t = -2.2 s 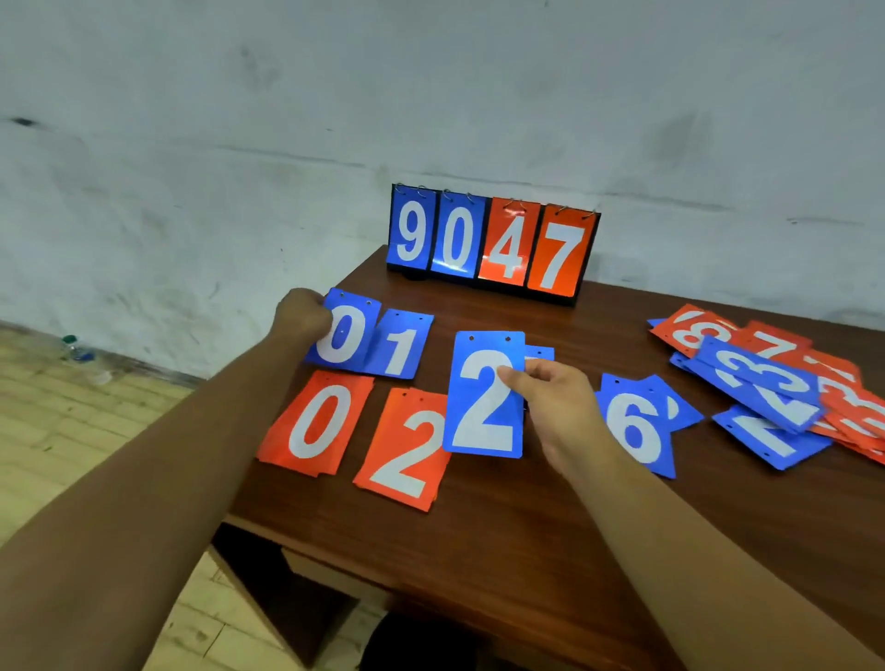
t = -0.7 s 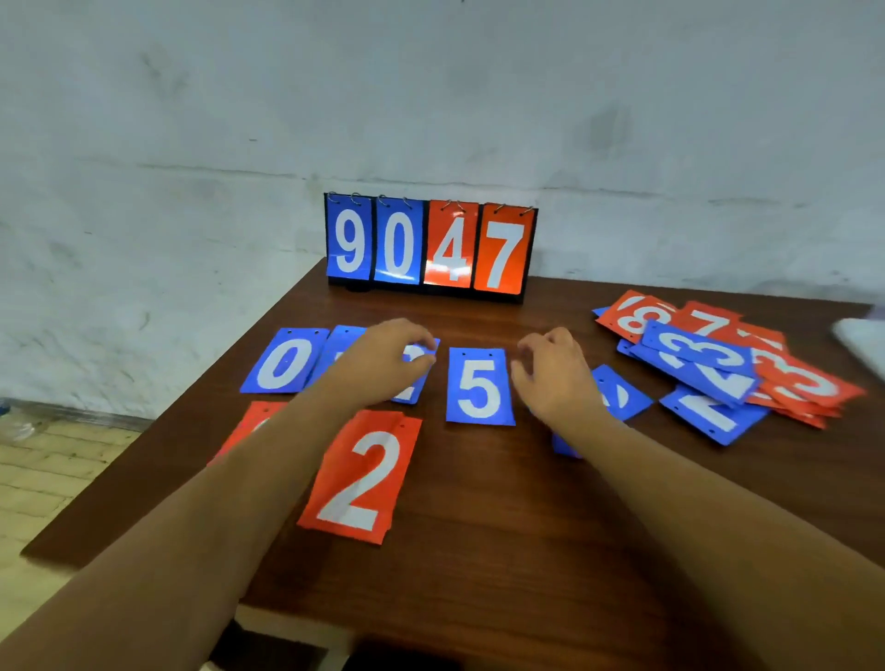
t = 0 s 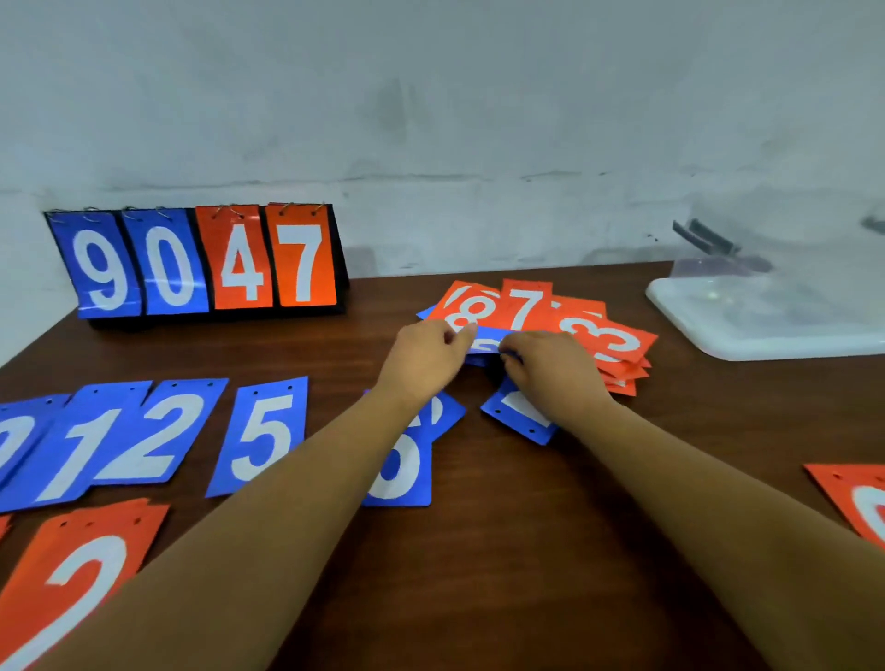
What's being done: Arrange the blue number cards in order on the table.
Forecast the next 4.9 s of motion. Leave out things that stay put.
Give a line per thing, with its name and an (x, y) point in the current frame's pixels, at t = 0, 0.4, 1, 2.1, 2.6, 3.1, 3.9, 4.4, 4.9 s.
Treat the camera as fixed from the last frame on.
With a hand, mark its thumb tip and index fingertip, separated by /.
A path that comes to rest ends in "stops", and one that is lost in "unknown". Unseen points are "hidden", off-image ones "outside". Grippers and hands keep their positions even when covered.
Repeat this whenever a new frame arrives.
blue 5 card: (263, 436) (263, 436) (263, 436) (263, 436) (365, 430) (368, 419) (373, 402) stops
blue 3 card: (485, 340) (483, 327) (445, 412) (140, 434) (230, 479) (334, 441) (255, 422) stops
blue 2 card: hidden hidden (396, 402) (58, 449) (165, 494) (218, 495) (108, 489) (261, 459) (248, 521)
blue 6 card: hidden hidden hidden (30, 441) (141, 487) (153, 484) (24, 489) (201, 516) (216, 533)
left hand: (470, 327)/(447, 357) (429, 323)/(430, 313) (407, 392)/(406, 386) (121, 440)/(82, 415) (203, 488)/(160, 449) (202, 491)/(169, 456) (78, 484)/(1, 468) (192, 498)/(172, 471) (229, 491)/(193, 464)
right hand: (504, 348)/(503, 348) (498, 355)/(499, 337) (465, 373)/(473, 382) (286, 470)/(290, 434) (366, 479)/(371, 438) (350, 447)/(376, 460) (286, 420)/(307, 413) (287, 439)/(303, 451) (262, 500)/(280, 475)

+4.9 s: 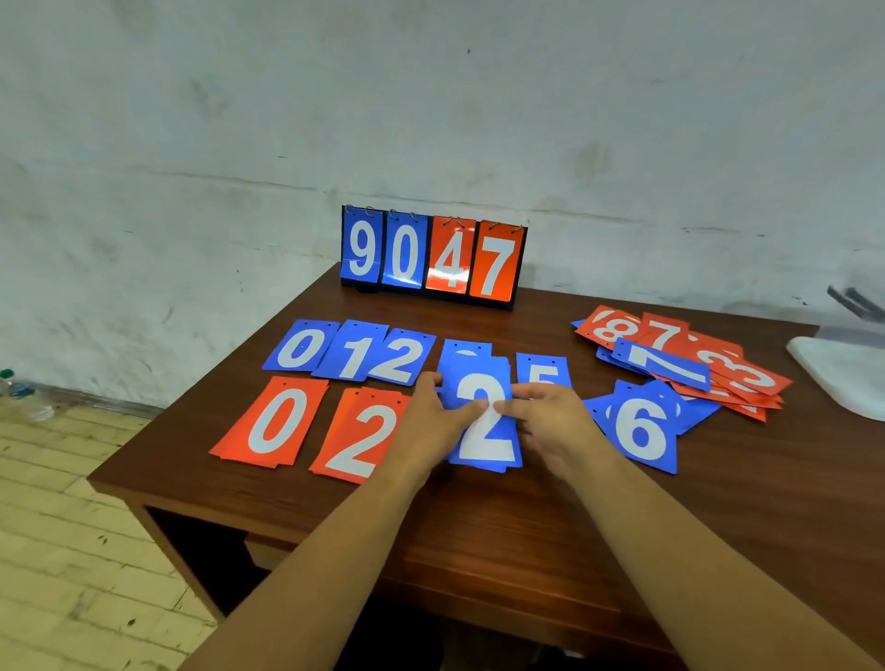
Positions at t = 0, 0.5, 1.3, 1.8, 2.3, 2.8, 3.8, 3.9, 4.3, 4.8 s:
blue 2 card: (483, 412) (406, 345) (405, 361) stops
blue 6 card: (460, 415) (485, 399) (550, 414) (568, 419) (562, 426) (552, 418) (557, 424) (567, 427) hidden hidden
blue 6 card: (644, 427) (644, 427) (644, 427) (623, 443) (667, 391) (584, 414) (591, 422) (602, 428) (657, 446) (716, 446)
blue 9 card: (600, 411) (600, 411) (600, 411) (600, 411) (600, 411) (600, 411) (654, 449) (663, 455) (743, 517) (841, 474)
left hand: (481, 389)/(446, 374) (393, 329)/(381, 319) (533, 367)/(528, 376) (547, 388)/(528, 373) (545, 395)/(531, 383) (565, 399)/(551, 384) (575, 400)/(576, 389) (597, 416)/(587, 396) (651, 432)/(644, 411) (708, 430)/(700, 407)
right hand: (492, 403)/(503, 392) (507, 377)/(514, 380) (573, 387)/(585, 390) (629, 468)/(630, 434) (707, 424)/(697, 414) (625, 443)/(617, 426) (633, 469)/(637, 440) (651, 472)/(649, 448) (737, 487)/(741, 441) (862, 458)/(874, 431)

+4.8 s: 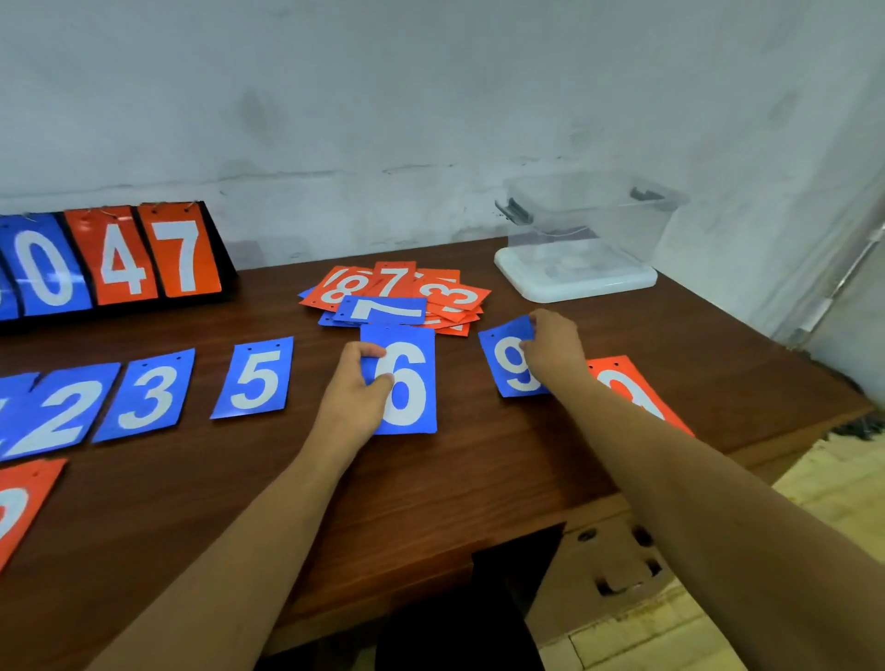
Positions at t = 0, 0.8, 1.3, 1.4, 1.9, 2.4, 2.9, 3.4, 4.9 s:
blue 5 card: (256, 378) (261, 369) (231, 374) (229, 374) (199, 382) stops
blue 6 card: (400, 380) (333, 374) (307, 377) (306, 379) (307, 376) (288, 390) stops
blue 7 card: (382, 310) (382, 310) (382, 310) (382, 310) (369, 314) (342, 291) (285, 344) (296, 352) (202, 399)
left hand: (394, 367)/(384, 348) (271, 370)/(271, 355) (245, 400)/(247, 374) (242, 396)/(245, 371) (320, 387)/(327, 360) (320, 332)/(326, 336) (270, 333)/(262, 323) (285, 332)/(286, 332) (199, 379)/(171, 372)
right hand: (530, 341)/(536, 315) (358, 358)/(368, 359) (335, 360)/(349, 353) (334, 351)/(346, 344) (369, 324)/(380, 310) (361, 296)/(355, 289) (377, 356)/(396, 333) (399, 340)/(410, 320) (398, 354)/(397, 334)

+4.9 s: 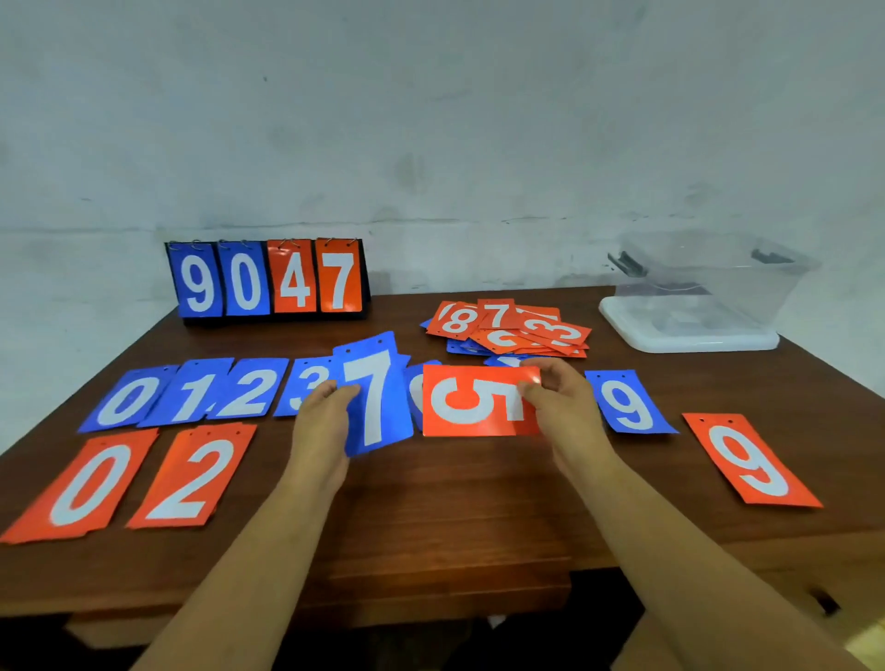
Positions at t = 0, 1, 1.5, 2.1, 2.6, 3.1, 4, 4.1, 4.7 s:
blue 7 card: (372, 393) (504, 399) (501, 408) stops
red 5 card: (480, 401) (396, 424) (383, 430) (360, 465) (405, 479) stops
red 8 card: (458, 320) (458, 320) (458, 320) (458, 320) (458, 320) (458, 320) (447, 302) (424, 287) (382, 341)
red 2 card: (503, 340) (503, 340) (503, 340) (503, 340) (503, 340) (503, 340) (489, 337) (493, 332) (465, 332)
left hand: (365, 378)/(341, 371) (380, 416)/(375, 404) (371, 426)/(357, 411) (235, 488)/(228, 457) (234, 488)/(232, 464) (361, 383)/(356, 367) (428, 318)/(425, 311) (421, 306)/(421, 301) (358, 355)/(345, 348)
right hand: (522, 380)/(522, 363) (528, 387)/(538, 389) (412, 415)/(414, 409) (384, 448)/(393, 429) (430, 465)/(442, 442) (460, 374)/(476, 359) (495, 339)/(498, 338) (503, 326)/(503, 326) (490, 329)/(501, 311)

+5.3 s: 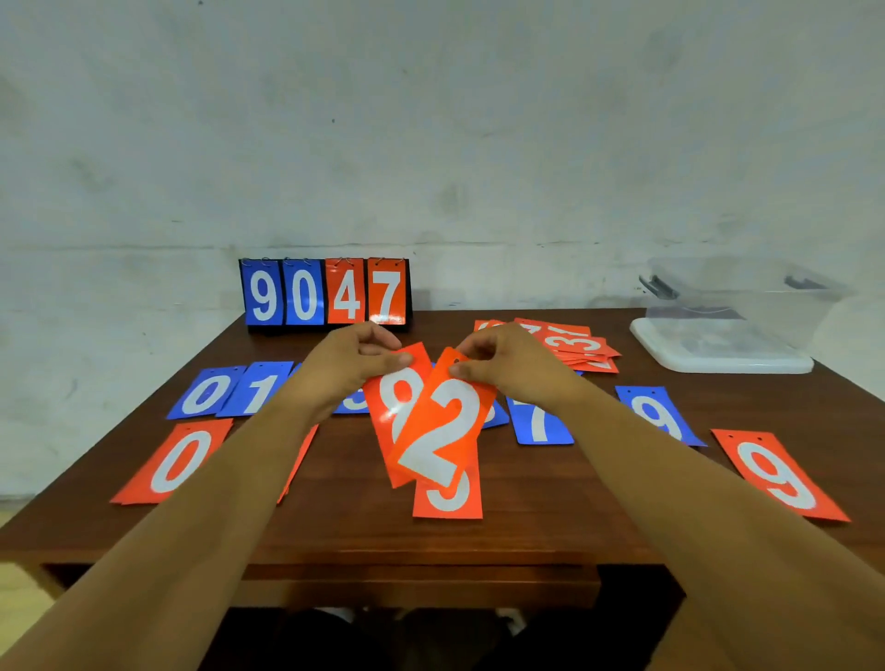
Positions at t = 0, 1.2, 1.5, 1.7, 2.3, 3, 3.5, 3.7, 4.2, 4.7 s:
red 8 card: (398, 408) (173, 452) (182, 458) (193, 457) (353, 424) (369, 426) (368, 427) (372, 428) (385, 416) (437, 425)
red 2 card: (442, 421) (293, 459) (281, 463) (282, 464) (282, 451) (314, 476) (317, 471) (315, 470) (288, 473) (288, 473)
red 3 card: hidden hidden hidden hidden hidden hidden hidden hidden (260, 416) (376, 478)
left hand: (411, 355)/(400, 344) (155, 432)/(145, 425) (170, 439)/(152, 432) (179, 436)/(162, 428) (302, 475)/(290, 447) (328, 478)/(273, 446) (325, 510)/(306, 468) (327, 511)/(307, 479) (210, 431)/(215, 422) (347, 478)/(345, 450)
right hand: (450, 366)/(452, 364) (314, 437)/(318, 441) (299, 440)/(312, 437) (296, 436)/(314, 431) (370, 411)/(372, 420) (389, 409)/(388, 414) (389, 410)/(387, 415) (394, 412)/(391, 419) (405, 400)/(405, 404) (457, 414)/(450, 422)

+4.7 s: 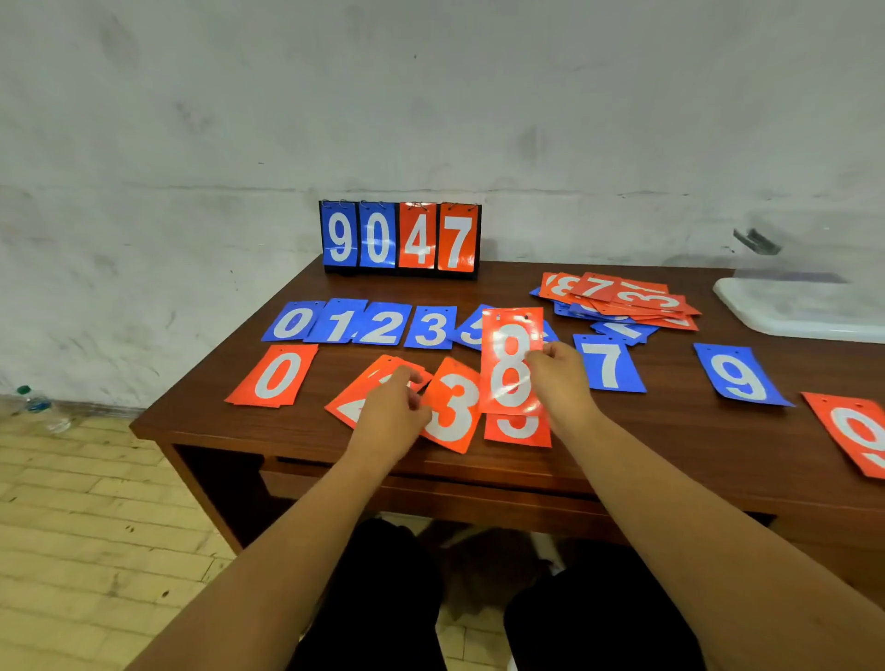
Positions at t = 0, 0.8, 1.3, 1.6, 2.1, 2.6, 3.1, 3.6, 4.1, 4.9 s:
red 5 card: (517, 419) (517, 419) (524, 402) (538, 418) stops
red 8 card: (512, 361) (447, 360) (435, 369) (465, 380) (503, 392) (555, 366) (725, 415) (798, 458) (744, 459) (751, 459)
left hand: (426, 401)/(424, 377) (420, 359)/(413, 352) (408, 366)/(402, 359) (441, 376)/(442, 370) (472, 364)/(497, 383) (553, 364)/(545, 349) (692, 419)/(698, 408) (721, 409)/(730, 397) (645, 390)/(658, 386) (580, 321)/(582, 314)
right hand: (532, 352)/(524, 360) (500, 368)/(512, 369) (500, 427)/(513, 417) (506, 398)/(524, 401) (529, 352)/(531, 341) (578, 341)/(570, 355) (732, 392)/(741, 386) (806, 431)/(821, 430) (745, 414)/(768, 392) (667, 334)/(674, 318)

